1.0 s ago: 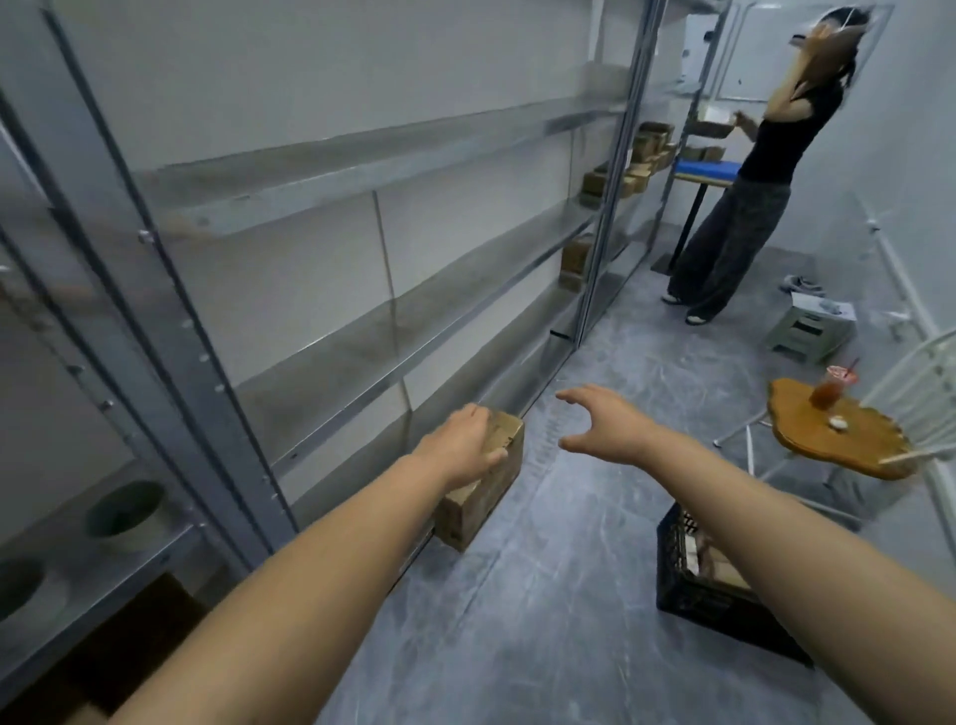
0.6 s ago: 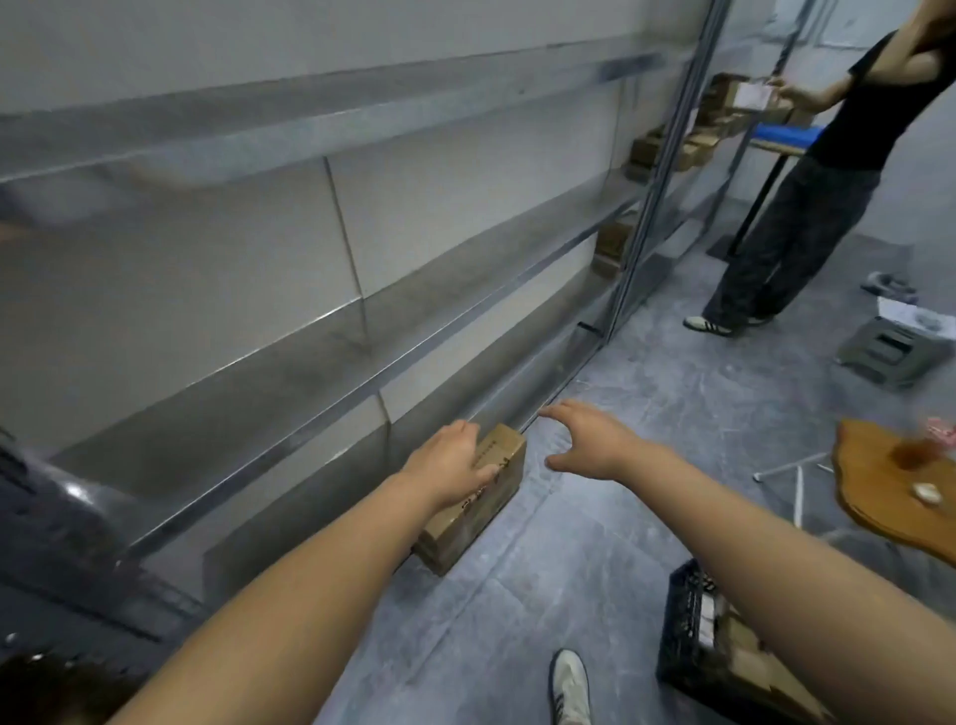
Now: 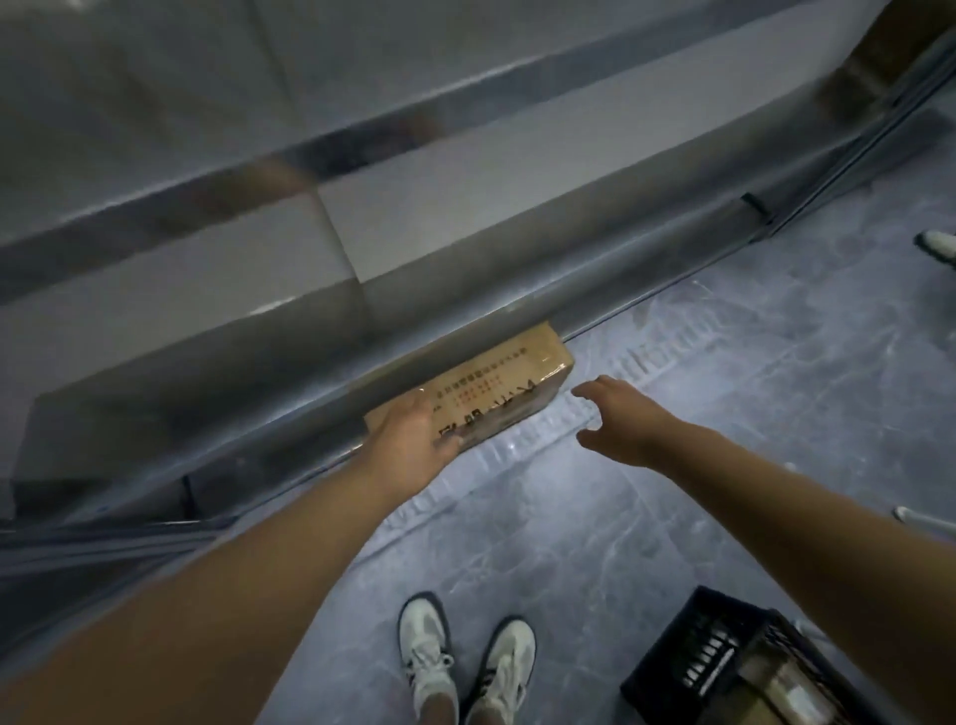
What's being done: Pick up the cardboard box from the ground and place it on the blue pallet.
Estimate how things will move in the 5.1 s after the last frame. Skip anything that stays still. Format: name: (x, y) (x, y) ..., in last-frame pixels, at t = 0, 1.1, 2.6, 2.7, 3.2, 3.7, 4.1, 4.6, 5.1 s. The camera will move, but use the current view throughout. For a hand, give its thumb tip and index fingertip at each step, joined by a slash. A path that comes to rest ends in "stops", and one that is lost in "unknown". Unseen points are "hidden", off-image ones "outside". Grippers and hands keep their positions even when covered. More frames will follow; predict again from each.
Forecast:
flat cardboard box with yellow fragile sticker: (478, 395) (559, 422) outside outside hidden hidden hidden hidden hidden
left hand: (462, 434)/(441, 403) (457, 459)/(450, 446) unknown
right hand: (573, 431)/(572, 385) (662, 409)/(677, 407) unknown

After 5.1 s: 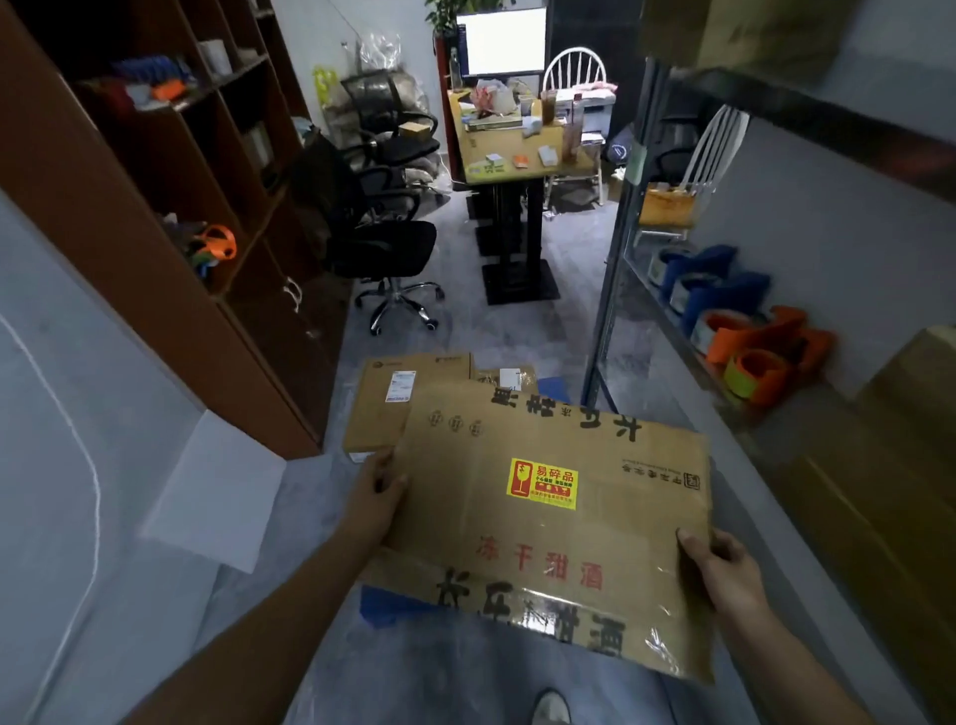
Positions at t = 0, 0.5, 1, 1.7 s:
flat cardboard box with yellow fragile sticker: (541, 520) (568, 411) (556, 393) (533, 414)
left hand: (406, 473)/(398, 453) (481, 331)/(486, 330) (534, 328)/(534, 318) (526, 365)/(516, 349)
right hand: (679, 530)/(694, 530) (645, 468)/(646, 479) (536, 491)/(536, 500) (528, 462)/(541, 464)

